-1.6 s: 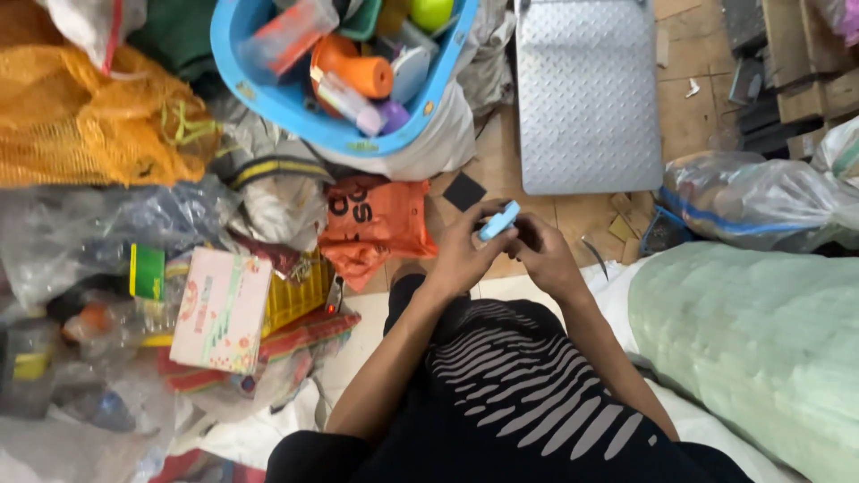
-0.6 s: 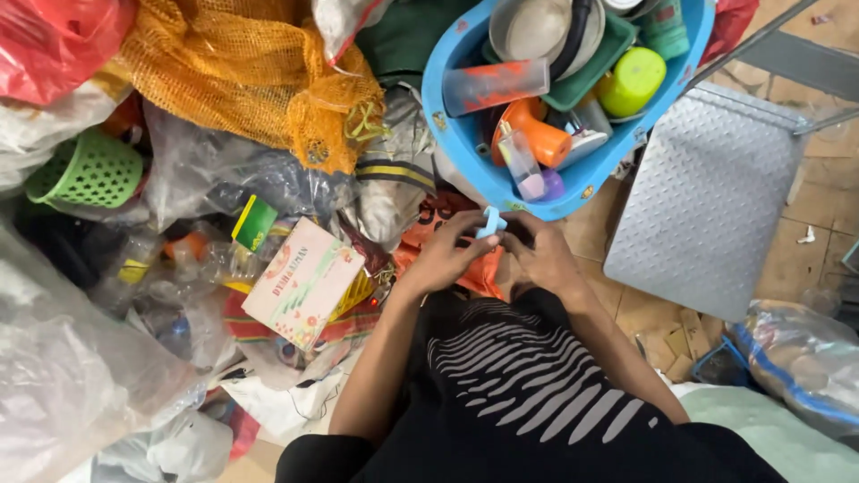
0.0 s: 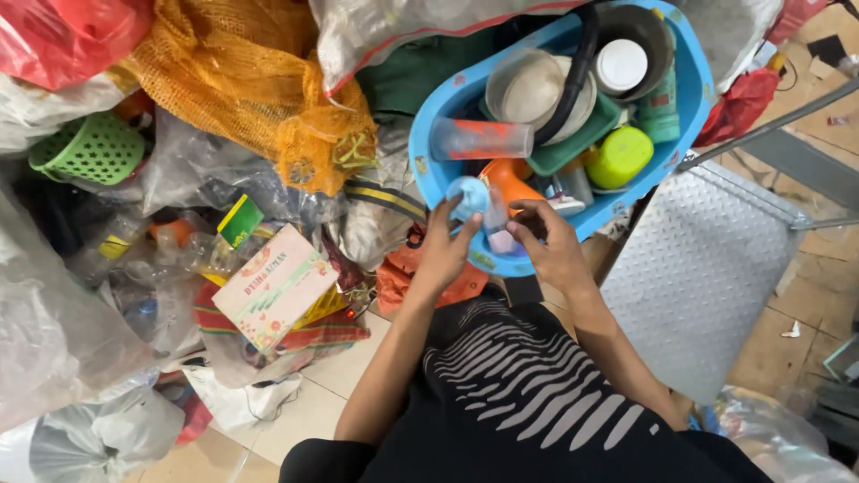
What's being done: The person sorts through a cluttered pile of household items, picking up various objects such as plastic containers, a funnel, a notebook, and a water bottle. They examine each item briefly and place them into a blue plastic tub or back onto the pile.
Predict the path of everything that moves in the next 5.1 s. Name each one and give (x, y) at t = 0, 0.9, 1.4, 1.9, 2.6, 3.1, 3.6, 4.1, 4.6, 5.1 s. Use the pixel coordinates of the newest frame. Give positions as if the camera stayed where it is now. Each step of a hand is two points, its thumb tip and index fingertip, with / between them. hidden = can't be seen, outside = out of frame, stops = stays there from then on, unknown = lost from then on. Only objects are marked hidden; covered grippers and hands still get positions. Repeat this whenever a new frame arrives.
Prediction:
small round light-blue plastic lid: (467, 197) (443, 194) stops
small clear plastic bottle: hidden hidden hidden hidden hidden hidden (162, 264) (133, 417) outside outside
translucent purple-grey bottle cap: hidden hidden hidden hidden hidden hidden hidden (84, 430) outside outside
left hand: (478, 216)/(460, 193) (500, 252)/(486, 229) (399, 342)/(387, 316) (272, 439)/(269, 415) (174, 475)/(178, 456) outside/(159, 475) outside/(152, 474) (110, 430)/(111, 407) outside/(36, 472) outside/(8, 482)
right hand: (509, 225)/(512, 205) (494, 268)/(480, 258) (408, 342)/(389, 338) (293, 442)/(285, 424) (211, 306)/(207, 300) (182, 230)/(187, 214) (162, 270)/(164, 249) (181, 397)/(176, 383) (110, 455)/(113, 451) (80, 473)/(82, 464)

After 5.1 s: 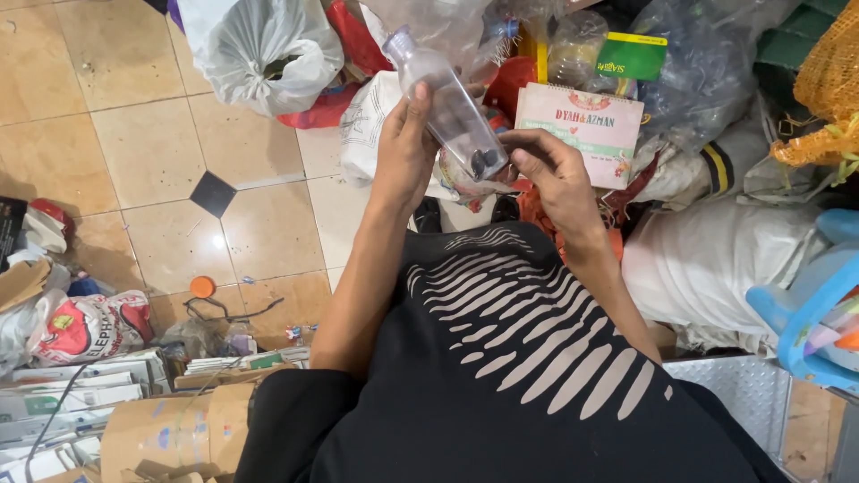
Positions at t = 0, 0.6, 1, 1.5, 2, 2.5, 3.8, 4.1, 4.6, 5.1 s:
small clear plastic bottle: (447, 107) (488, 131) (483, 157) (489, 167) (505, 171) (574, 174) (675, 184) (662, 187) (602, 159) (588, 74)
translucent purple-grey bottle cap: (399, 44) (520, 117) hidden hidden hidden (600, 167) (725, 189) hidden hidden hidden
left hand: (424, 92)/(457, 78) (485, 153)/(483, 105) (498, 178)/(486, 148) (500, 201)/(485, 155) (520, 194)/(516, 143) (574, 199)/(566, 158) (674, 198)/(697, 169) (661, 201)/(682, 172) (626, 147)/(621, 121) (605, 58)/(604, 14)
right hand: (514, 153)/(500, 140) (491, 111)/(512, 102) (511, 124)/(511, 139) (512, 132)/(515, 143) (520, 142)/(525, 150) (591, 178)/(595, 162) (699, 188)/(703, 181) (696, 171)/(683, 179) (818, 265)/(813, 267) (764, 213)/(781, 194)

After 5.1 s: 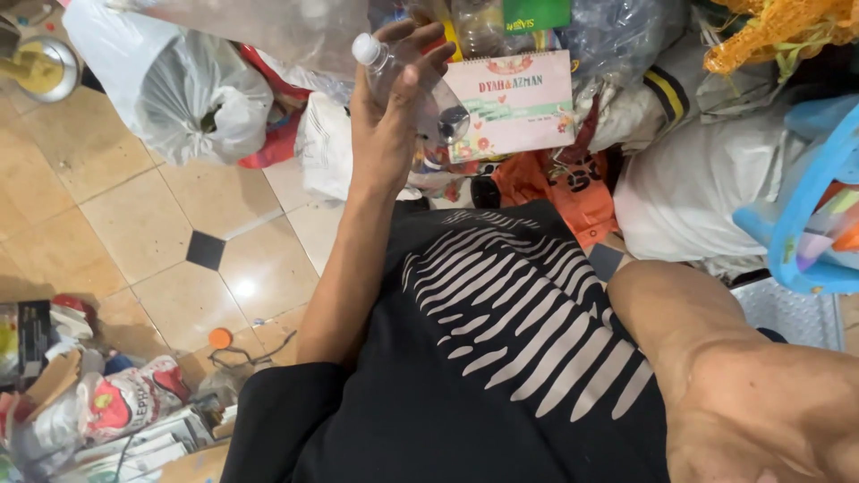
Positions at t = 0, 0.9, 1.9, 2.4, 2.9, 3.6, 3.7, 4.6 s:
small clear plastic bottle: (413, 91) (394, 105) (594, 109) (616, 122) (667, 54) (668, 88) (652, 95) (417, 132)
left hand: (413, 76)/(411, 28) (299, 73)/(331, 32) (503, 55)/(549, 23) (498, 55)/(548, 41) (482, 65)/(539, 76) (522, 115)/(573, 110) (531, 161)/(636, 143) (409, 161)/(409, 136)
right hand: (566, 208)/(578, 183) (432, 139)/(444, 112) (666, 115)/(657, 99) (658, 135)/(669, 99) (685, 120)/(671, 98) (626, 156)/(627, 111) (613, 156)/(616, 112) (425, 183)/(430, 165)

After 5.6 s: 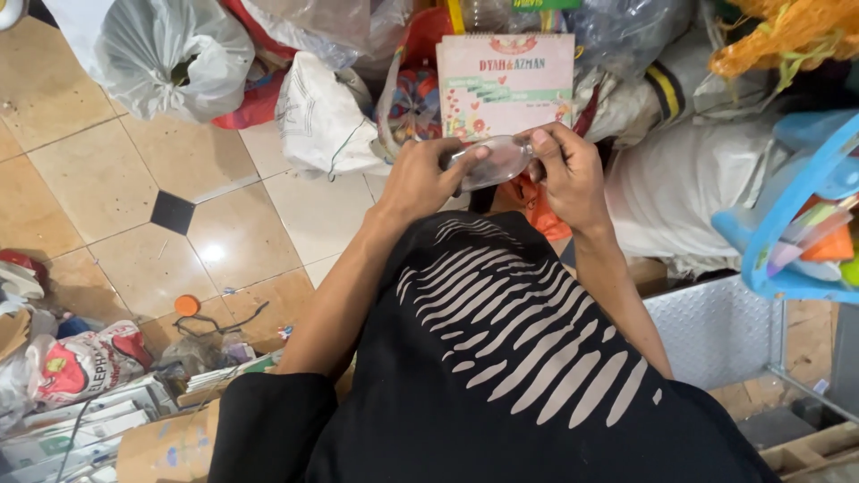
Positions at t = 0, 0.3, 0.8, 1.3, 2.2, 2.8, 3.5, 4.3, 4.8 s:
small clear plastic bottle: (489, 161) (542, 150) (514, 139) (469, 147) (412, 142) (517, 192) (581, 210) (519, 153) (539, 127)
left hand: (487, 154)/(470, 156) (545, 183)/(521, 138) (540, 169)/(505, 125) (473, 178)/(445, 140) (400, 160)/(403, 122) (494, 211)/(508, 173) (567, 222)/(570, 194) (514, 168)/(506, 147) (527, 127)/(519, 129)
right hand: (537, 132)/(520, 145) (593, 122)/(566, 133) (536, 121)/(532, 112) (493, 112)/(481, 101) (446, 170)/(457, 150) (540, 210)/(553, 206) (591, 215)/(598, 204) (538, 158)/(551, 157) (530, 163)/(532, 148)

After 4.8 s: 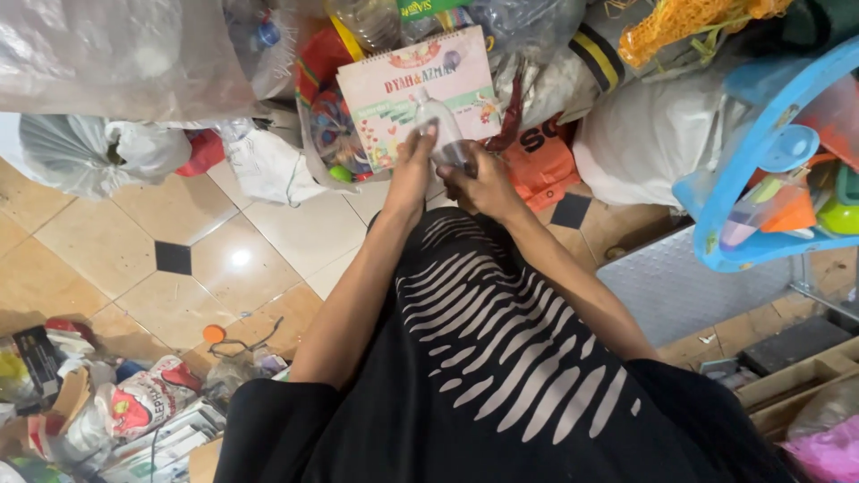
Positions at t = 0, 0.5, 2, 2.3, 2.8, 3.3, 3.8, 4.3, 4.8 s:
small clear plastic bottle: (442, 131) (470, 104) (428, 167) (369, 143) (330, 123) (440, 75) (424, 33) stops
left hand: (431, 133)/(433, 129) (422, 89)/(433, 69) (448, 178)/(418, 149) (388, 187)/(329, 157) (295, 219)/(253, 213) (296, 218)/(263, 211) (328, 124)/(320, 120) (339, 142)/(342, 142) (334, 142)/(336, 143)
right hand: (440, 175)/(446, 151) (483, 169)/(471, 157) (435, 138)/(440, 142) (421, 114)/(426, 112) (373, 100)/(379, 95) (493, 78)/(504, 66) (429, 160)/(439, 156) (513, 181)/(523, 164) (488, 178)/(491, 168)

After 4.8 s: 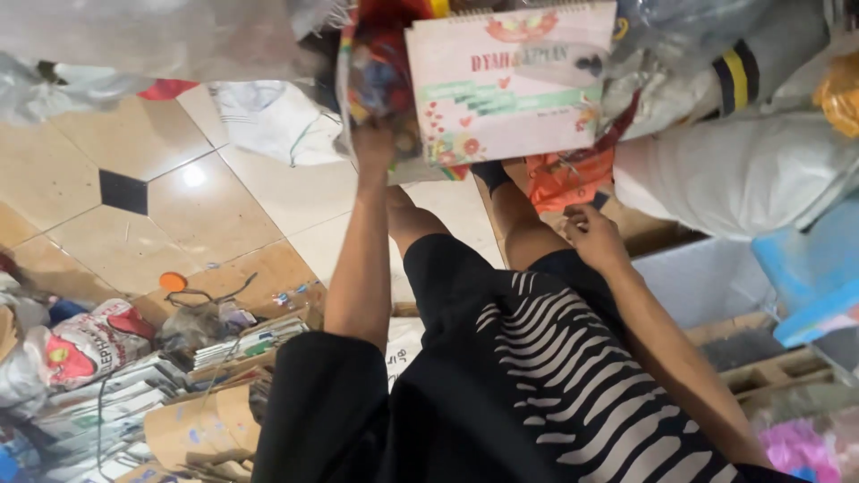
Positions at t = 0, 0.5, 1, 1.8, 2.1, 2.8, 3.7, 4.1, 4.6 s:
small clear plastic bottle: (600, 75) (600, 75) (600, 75) (600, 75) (600, 75) (604, 61) (620, 110) (687, 201) (818, 271)
red-rimmed sack of colorful bottle caps: (377, 87) (385, 90) (345, 80) (339, 74) stops
left hand: (376, 121)/(376, 120) (376, 140)/(364, 132) (319, 116)/(315, 115) (386, 86)/(374, 74) (468, 30)/(456, 7) (511, 87)/(523, 50) (531, 135)/(531, 112) (598, 192)/(586, 151) (654, 223)/(664, 185)
right hand: (561, 224)/(565, 210) (512, 200)/(515, 178) (519, 212)/(528, 207) unknown

